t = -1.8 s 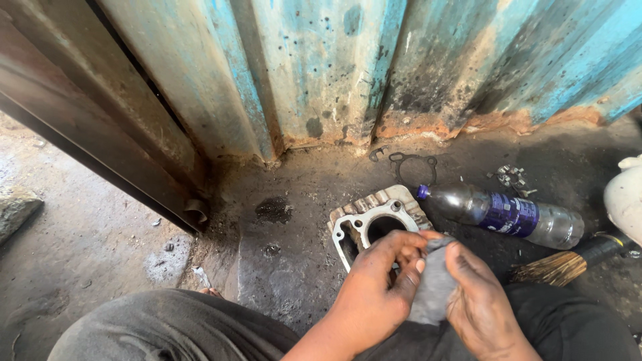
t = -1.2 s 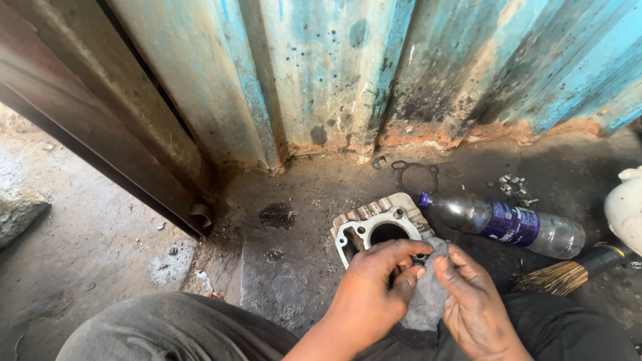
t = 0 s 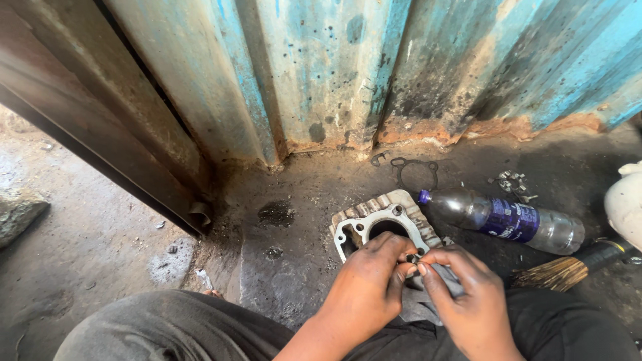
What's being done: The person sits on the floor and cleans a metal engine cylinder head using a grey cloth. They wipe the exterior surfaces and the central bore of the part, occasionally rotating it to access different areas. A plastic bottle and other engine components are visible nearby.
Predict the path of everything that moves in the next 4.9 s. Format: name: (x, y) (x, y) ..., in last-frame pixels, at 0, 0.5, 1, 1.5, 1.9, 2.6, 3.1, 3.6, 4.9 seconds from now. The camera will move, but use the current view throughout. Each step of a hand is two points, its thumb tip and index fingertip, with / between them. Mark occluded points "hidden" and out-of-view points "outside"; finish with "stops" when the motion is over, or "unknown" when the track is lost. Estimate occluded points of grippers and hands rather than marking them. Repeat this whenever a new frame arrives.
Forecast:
grey cloth: (429, 299) (470, 295) (427, 288) (423, 290) (419, 289) (416, 289) (431, 297) (434, 282) (415, 271)
left hand: (408, 269)/(411, 254) (409, 263)/(406, 246) (407, 271)/(407, 257) (408, 270)/(412, 255) (400, 278)/(410, 255) (408, 275)/(417, 256) (428, 296)/(434, 275) (408, 273)/(407, 261) (398, 258)/(410, 246)
right hand: (425, 272)/(428, 259) (502, 244)/(496, 237) (425, 273)/(425, 250) (433, 273)/(433, 249) (430, 272)/(419, 255) (426, 271)/(415, 253) (435, 254)/(414, 262) (466, 256)/(446, 254) (425, 270)/(431, 251)

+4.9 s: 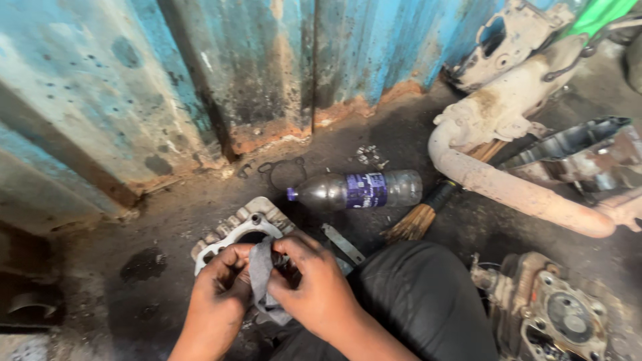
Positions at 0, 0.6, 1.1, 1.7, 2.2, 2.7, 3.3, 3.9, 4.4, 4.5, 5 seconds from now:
grey cloth: (265, 281) (270, 287) (274, 283) (270, 276) (265, 278) (283, 285) (282, 293) (272, 286) (269, 275) (274, 279) (293, 286)
left hand: (256, 271)/(265, 255) (261, 273)/(265, 256) (259, 274)/(261, 253) (275, 266)/(270, 257) (239, 266)/(224, 236) (273, 278)/(264, 260) (269, 264)/(269, 262) (265, 281)/(263, 263) (271, 274)/(262, 284) (266, 277)/(265, 282) (276, 283)/(269, 261)
right hand: (274, 276)/(276, 255) (274, 253)/(284, 246) (272, 252)/(263, 250) (274, 263)/(273, 250) (278, 262)/(281, 248) (286, 257)/(281, 255) (286, 268)/(280, 256) (285, 262)/(277, 246) (288, 258)/(287, 240) (293, 260)/(289, 239) (291, 261)/(283, 248)

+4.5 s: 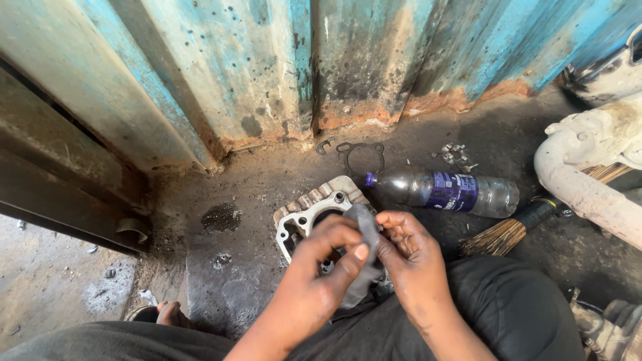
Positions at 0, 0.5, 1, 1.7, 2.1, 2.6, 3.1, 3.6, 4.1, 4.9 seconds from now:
grey cloth: (362, 256) (367, 267) (406, 261) (378, 295) (377, 317) (382, 277) (321, 252) (310, 253) (318, 243) (309, 253)
finned metal engine cylinder: (321, 217) (321, 217) (321, 217) (321, 217) (321, 217) (321, 217) (331, 222) stops
small metal dowel pin: hidden (357, 244) (342, 228) (313, 223) (290, 227) hidden hidden hidden hidden hidden
left hand: (366, 252)/(364, 257) (368, 261)/(363, 238) (342, 235)/(351, 226) (318, 233)/(319, 224) (310, 279)/(325, 252) (286, 215)/(281, 212) (287, 198)/(275, 203) stops
right hand: (375, 242)/(375, 221) (376, 243)/(368, 228) (463, 213)/(445, 215) (367, 339)/(380, 333) (365, 333)/(382, 330) (399, 228)/(398, 231) (350, 293)/(334, 285) (344, 293)/(323, 279) (347, 281)/(328, 268) (355, 278)/(342, 268)

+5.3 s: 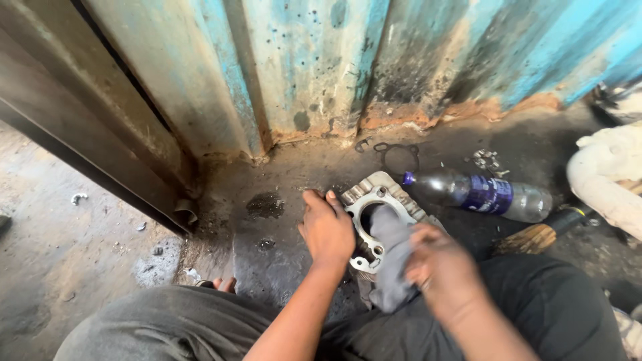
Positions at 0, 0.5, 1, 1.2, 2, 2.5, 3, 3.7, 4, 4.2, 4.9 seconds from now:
grey cloth: (393, 256) (430, 283) (479, 321) stops
finned metal engine cylinder: (383, 219) (383, 224) (384, 227) (384, 227) (384, 220) (382, 225) (382, 228) (370, 229) (384, 231) (375, 223) (372, 235)
left hand: (332, 193)/(321, 196) (326, 181)/(319, 186) (352, 217)/(354, 212) (372, 263)/(382, 248) (377, 272)/(393, 246) (366, 247)/(375, 237) (326, 202)/(319, 207) (337, 201)/(323, 207) (339, 208)/(329, 209) (331, 195)/(311, 207) (340, 203)/(343, 187)
right hand: (419, 242)/(415, 229) (511, 319)/(493, 310) (445, 249)/(438, 237) (431, 235)/(422, 223) (430, 240)/(425, 234) (428, 240)/(425, 231) (331, 211)/(332, 167) (373, 184)/(416, 117) (342, 214)/(349, 171) (406, 192)/(419, 157) (401, 231)/(423, 237)

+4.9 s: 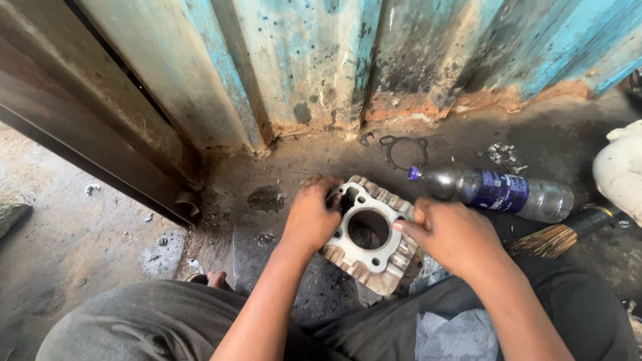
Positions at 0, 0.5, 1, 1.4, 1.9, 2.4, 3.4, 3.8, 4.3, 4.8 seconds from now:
finned metal engine cylinder: (369, 233) (353, 227) (355, 213) (360, 228) (356, 217) (360, 215) (382, 233) (390, 226) (390, 216) (395, 198)
left hand: (335, 199)/(339, 182) (409, 249)/(356, 178) (416, 257)/(366, 174) (413, 259)/(367, 181) (419, 264)/(379, 186) (421, 254)/(388, 190) (417, 245)/(402, 234) (420, 241)/(402, 236) (420, 240)/(404, 238) (408, 239)/(398, 230)
right hand: (397, 229)/(422, 236) (396, 231)/(403, 221) (401, 227)/(408, 221) (392, 228)/(411, 228) (397, 231)/(409, 228) (403, 218)/(424, 229) (402, 204)/(396, 236) (405, 207)/(400, 233) (410, 203)/(405, 230) (413, 200)/(402, 217)

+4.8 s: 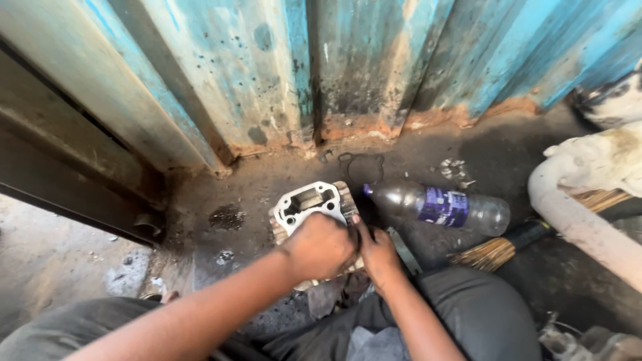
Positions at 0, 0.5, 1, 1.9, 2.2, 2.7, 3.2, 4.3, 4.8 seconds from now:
grey cloth: (374, 345) (374, 345) (374, 345) (403, 349) (379, 281) (346, 235) (363, 222) (371, 259) (361, 271)
finned metal engine cylinder: (317, 221) (314, 216) (316, 205) (287, 215) (287, 215) (287, 215) (312, 213) (306, 216) (311, 215)
left hand: (346, 256)/(337, 247) (353, 257)/(344, 250) (355, 264)/(348, 249) (383, 360)/(390, 337) (353, 271)/(344, 229) (329, 246)/(335, 213) (348, 259)/(321, 179) (335, 269)/(317, 179) (338, 266)/(317, 177)
right hand: (359, 217)/(353, 232) (355, 220)/(353, 236) (356, 216)/(349, 231) (417, 197)/(414, 199) (416, 193)/(379, 195) (337, 233)/(346, 199) (363, 223)/(359, 203) (382, 274)/(365, 247) (363, 288)/(353, 259)

